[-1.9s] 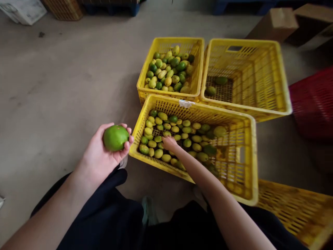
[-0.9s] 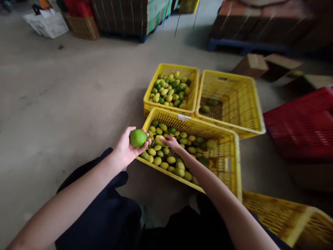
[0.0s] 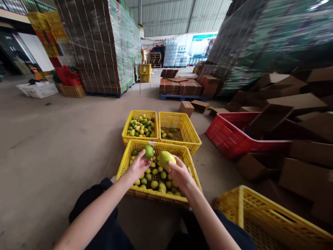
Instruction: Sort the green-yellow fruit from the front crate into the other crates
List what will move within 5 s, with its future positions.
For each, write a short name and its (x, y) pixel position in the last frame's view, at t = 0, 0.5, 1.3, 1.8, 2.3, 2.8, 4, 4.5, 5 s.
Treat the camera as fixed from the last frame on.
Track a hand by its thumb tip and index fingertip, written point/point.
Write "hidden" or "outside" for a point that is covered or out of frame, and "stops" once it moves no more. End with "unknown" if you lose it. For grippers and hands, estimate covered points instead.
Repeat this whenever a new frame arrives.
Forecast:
round green citrus fruit: (148, 151) (145, 158) (145, 161) (149, 160) (147, 161) (145, 160) (146, 161) (145, 163) (144, 165)
large yellow-green citrus fruit: (167, 160) (165, 161) (163, 165) (163, 165) (165, 162) (162, 163) (160, 167) (164, 168) (164, 170)
left hand: (147, 149)/(150, 151) (151, 167)/(146, 152) (142, 156)/(149, 157) (146, 155)/(149, 157) (143, 156)/(150, 153) (142, 151)/(149, 157) stops
right hand: (168, 161)/(168, 155) (159, 168)/(168, 155) (161, 157)/(160, 158) (160, 158)/(164, 158) (158, 167)/(168, 156) (159, 161)/(163, 154) (158, 157)/(157, 160) (163, 156)/(162, 159) (166, 157)/(162, 161)

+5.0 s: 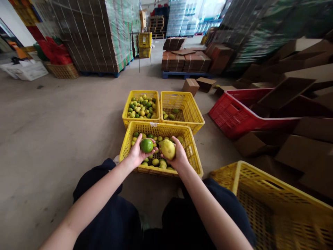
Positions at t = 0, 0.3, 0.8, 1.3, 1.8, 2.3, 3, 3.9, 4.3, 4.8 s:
round green citrus fruit: (147, 145) (147, 145) (146, 145) (145, 142) (142, 141) (143, 141) (147, 136) (151, 139) (155, 143) (150, 135)
large yellow-green citrus fruit: (168, 149) (167, 147) (167, 147) (167, 147) (167, 148) (165, 144) (165, 140) (166, 141) (167, 139) (166, 137)
left hand: (145, 134)/(151, 139) (146, 135)/(151, 140) (145, 135)/(150, 137) (140, 133)/(147, 134) (141, 134)/(147, 137) (140, 136)/(148, 135) (153, 139)/(145, 130) (155, 147)/(149, 134) (157, 151)/(153, 136) (146, 136)/(146, 135)
right hand: (170, 136)/(166, 140) (167, 137)/(165, 139) (167, 136)/(165, 137) (169, 137)/(166, 138) (164, 138)/(163, 140) (167, 138)/(162, 139) (159, 143)/(165, 134) (162, 147)/(167, 135) (161, 146)/(169, 135) (170, 139)/(168, 134)

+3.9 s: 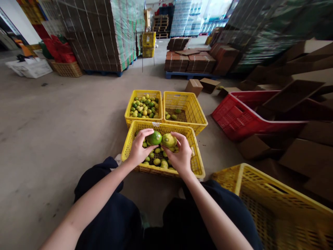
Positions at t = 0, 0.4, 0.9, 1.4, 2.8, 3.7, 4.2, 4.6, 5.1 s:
left hand: (158, 146)/(152, 133) (161, 151)/(156, 136) (149, 135)/(149, 134) (147, 132)/(150, 131) (151, 136)/(151, 135) (158, 151)/(150, 135) (158, 151)/(150, 135) (157, 152)/(150, 137) (152, 142)/(150, 136)
right hand: (165, 146)/(170, 135) (164, 145)/(173, 135) (174, 139)/(172, 134) (173, 137)/(171, 134) (170, 141)/(168, 136) (162, 149)/(169, 132) (162, 151)/(170, 132) (164, 150)/(169, 134) (164, 147)/(168, 136)

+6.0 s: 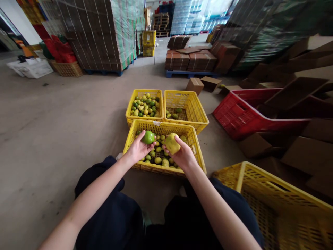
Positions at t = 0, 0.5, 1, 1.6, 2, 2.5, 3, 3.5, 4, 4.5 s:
round green citrus fruit: (149, 138) (144, 138) (156, 138) (154, 138) (153, 138) (150, 138) (150, 136) (147, 142) (152, 132) (152, 128)
large yellow-green citrus fruit: (173, 143) (173, 146) (168, 141) (169, 141) (170, 141) (167, 141) (169, 138) (166, 146) (171, 137) (169, 132)
left hand: (146, 132)/(153, 134) (142, 128)/(150, 135) (152, 132)/(154, 135) (149, 132)/(156, 134) (148, 131)/(157, 135) (148, 129)/(153, 134) (158, 144)/(152, 131) (145, 130)/(152, 138) (148, 123)/(151, 120) (147, 119)/(148, 120)
right hand: (174, 136)/(171, 137) (173, 135)/(170, 139) (173, 130)/(169, 134) (170, 131)/(166, 135) (170, 132)/(167, 134) (169, 132)/(166, 135) (161, 141)/(170, 134) (167, 132)/(159, 136) (175, 130)/(172, 126) (175, 123)/(172, 123)

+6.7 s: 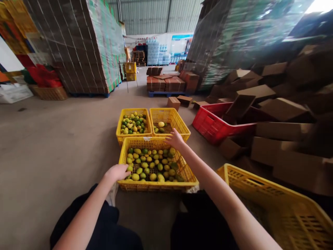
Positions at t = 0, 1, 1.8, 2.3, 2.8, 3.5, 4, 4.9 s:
large yellow-green citrus fruit: (161, 124) (167, 132) stops
oval yellow citrus fruit: hidden hidden (140, 143) (122, 151) (113, 150) (155, 143) (152, 139) (152, 142)
mottled green citrus fruit: hidden hidden hidden hidden hidden (177, 153) (168, 138) (165, 141)
right hand: (174, 128)/(169, 129) (172, 175)/(171, 171) (174, 173)/(173, 168) (145, 175)/(146, 174) (128, 172)/(129, 171) (171, 157)/(172, 144) (167, 139)/(169, 134) (169, 138)/(166, 137)

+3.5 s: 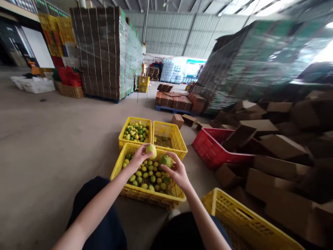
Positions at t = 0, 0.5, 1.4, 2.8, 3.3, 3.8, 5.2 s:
oval yellow citrus fruit: (151, 151) (149, 147) (148, 149) (141, 152) (145, 155) (144, 156) (143, 158)
mottled green citrus fruit: (166, 162) (162, 149) (159, 151) (158, 157) (160, 157) (158, 161) (159, 162)
left hand: (154, 151)/(151, 146) (151, 149)/(149, 142) (147, 145)/(148, 145) (140, 144)/(145, 143) (144, 148)/(149, 148) (141, 149)/(146, 148) (146, 150)/(149, 155)
right hand: (161, 164)/(164, 154) (161, 149)/(164, 145) (163, 148)/(161, 148) (159, 149)/(156, 151) (162, 149)/(158, 151) (158, 151)/(156, 154) (160, 153)/(154, 156)

